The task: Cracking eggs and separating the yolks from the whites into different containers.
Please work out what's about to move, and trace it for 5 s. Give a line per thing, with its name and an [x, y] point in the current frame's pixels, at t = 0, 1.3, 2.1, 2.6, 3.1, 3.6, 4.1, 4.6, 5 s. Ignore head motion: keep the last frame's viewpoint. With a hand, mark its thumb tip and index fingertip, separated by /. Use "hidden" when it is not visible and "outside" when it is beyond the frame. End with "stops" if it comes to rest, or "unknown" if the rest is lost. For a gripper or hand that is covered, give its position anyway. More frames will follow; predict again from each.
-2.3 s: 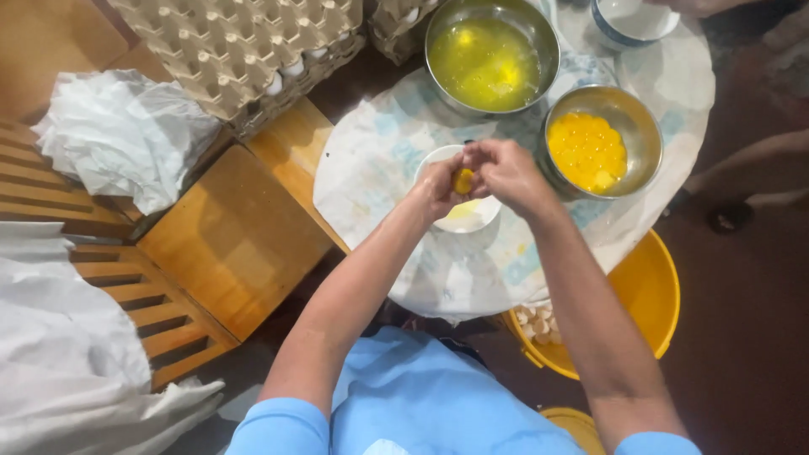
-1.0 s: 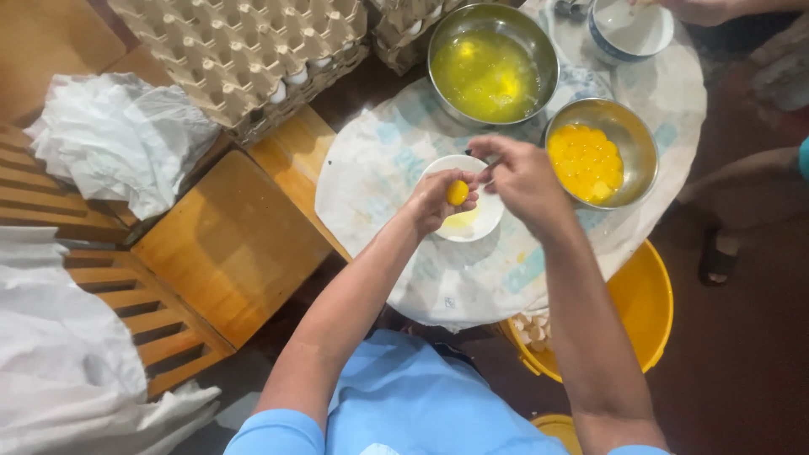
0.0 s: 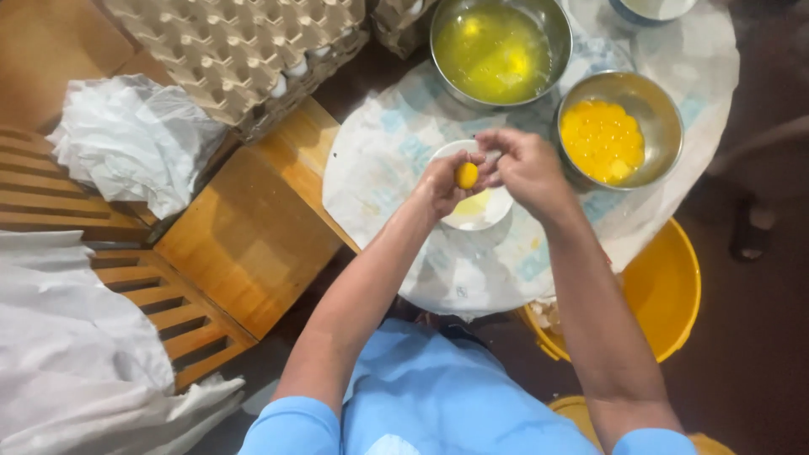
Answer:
egg yolk: [466, 176] [489, 192] hidden hidden hidden hidden hidden hidden hidden
red-handled knife with black blade: hidden [541, 200] [541, 200] [548, 211] [554, 213] [543, 173] [516, 187] [512, 183] [555, 201]
white egg: hidden hidden hidden hidden hidden [479, 156] [490, 173] [493, 176] [486, 177]
left hand: [465, 151]/[482, 158] [456, 169]/[459, 168] unknown
right hand: [512, 165]/[478, 141] [496, 208]/[481, 177] [587, 140]/[584, 121] [556, 244]/[560, 221] [567, 234]/[573, 226] [561, 215]/[565, 210] [527, 216]/[532, 209] [529, 220]/[533, 213] [566, 223]/[571, 217]

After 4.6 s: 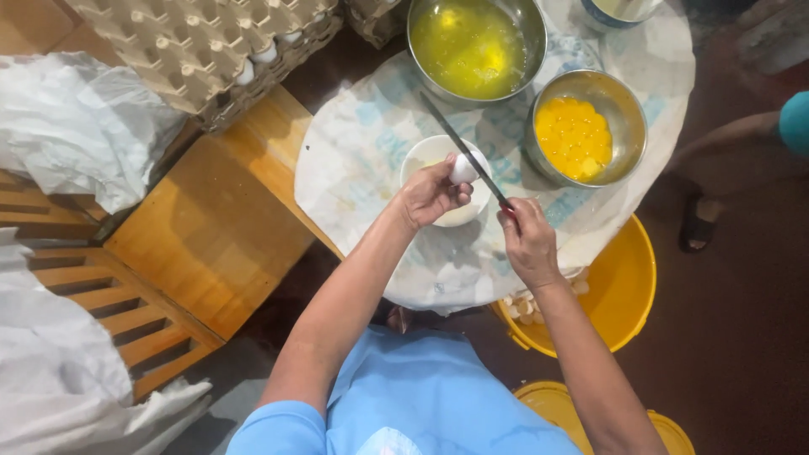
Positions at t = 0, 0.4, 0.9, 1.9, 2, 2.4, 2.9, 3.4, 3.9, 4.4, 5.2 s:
red-handled knife with black blade: [484, 176] [524, 193] [462, 130] stops
white egg: [465, 168] [458, 169] [456, 180] [452, 173] [452, 177] [450, 177] [451, 175] [449, 172] [445, 173] [451, 169] [444, 168]
small white eggshell piece: hidden hidden hidden hidden hidden hidden hidden hidden [458, 157] [485, 135] [555, 188]
left hand: [456, 155]/[469, 164] [455, 159]/[460, 166] [459, 169]/[460, 173] [456, 161]/[457, 165] [452, 162]/[455, 164] [448, 162]/[455, 163] [450, 164]/[458, 166] [446, 161]/[454, 161] [441, 157]/[450, 158] [438, 158]/[453, 152] [433, 151]/[450, 149]
right hand: [500, 213]/[504, 205] [534, 215]/[539, 209] [455, 180]/[456, 163] [450, 176]/[451, 163] [446, 174]/[449, 164] [446, 176]/[447, 161] [446, 175]/[450, 161] [442, 171]/[447, 156] [450, 168]/[452, 152] [475, 147]/[480, 129] [558, 185]/[562, 173]

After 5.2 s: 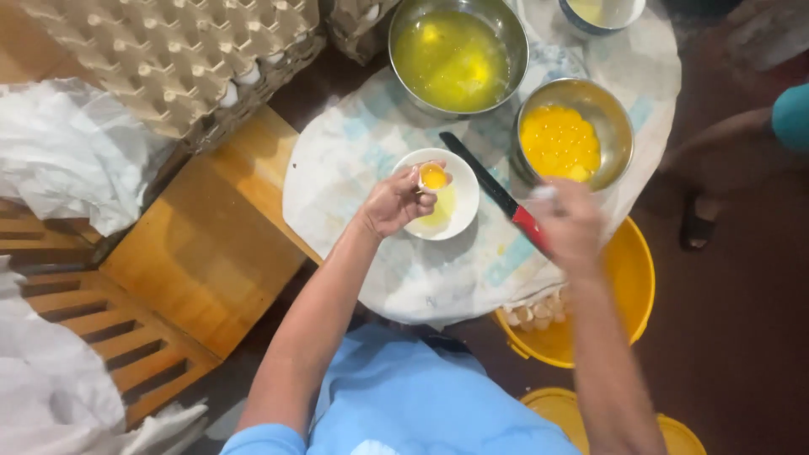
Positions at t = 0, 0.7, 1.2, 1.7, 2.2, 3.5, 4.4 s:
white egg: [431, 178] [434, 173] [419, 171] [429, 181] [420, 163] [454, 163] hidden
egg yolk: [432, 177] [435, 172] [420, 170] [435, 182] [442, 189] [446, 188] [446, 180]
left hand: [419, 162]/[436, 159] [421, 160]/[443, 152] [405, 160]/[428, 153] [427, 168]/[435, 161] [433, 167]/[424, 143] [462, 176]/[454, 145] [439, 159]/[441, 161]
right hand: [547, 191]/[550, 179] [470, 197]/[463, 137] [479, 174]/[459, 110] [446, 203]/[431, 174] [450, 204]/[434, 171] [455, 192]/[439, 184] [455, 195]/[436, 162]

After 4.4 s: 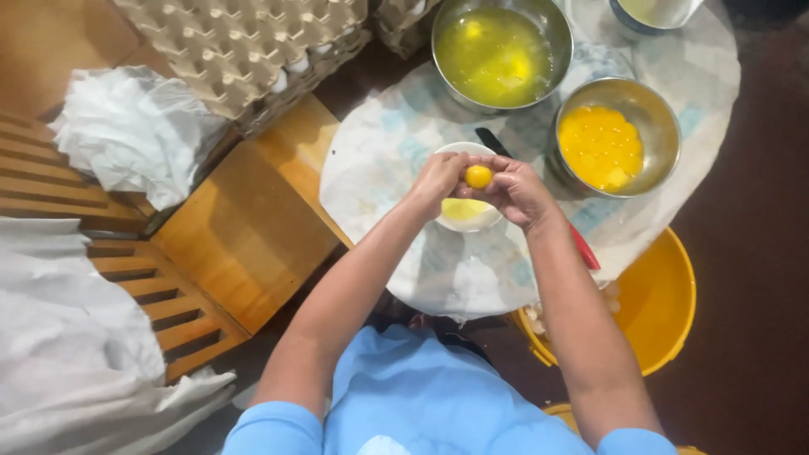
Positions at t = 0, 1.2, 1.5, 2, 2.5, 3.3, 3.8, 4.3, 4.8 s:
egg yolk: [478, 177] [471, 175] [476, 180] [491, 153] [462, 177] [469, 180] [481, 176] [461, 177] [475, 179]
left hand: [473, 156]/[474, 159] [481, 157]/[484, 164] [460, 144]/[460, 147] [451, 131]/[456, 134] [455, 153]/[466, 163] [485, 158]/[487, 168] [461, 148]/[466, 156] [463, 150]/[478, 164] [475, 143]/[474, 148]
right hand: [486, 192]/[470, 159] [476, 197]/[466, 162] [483, 196]/[466, 165] [504, 171]/[478, 130] [458, 191]/[454, 157] [480, 198]/[474, 164] [487, 191]/[472, 159] [511, 169]/[493, 134] [482, 194]/[468, 161]

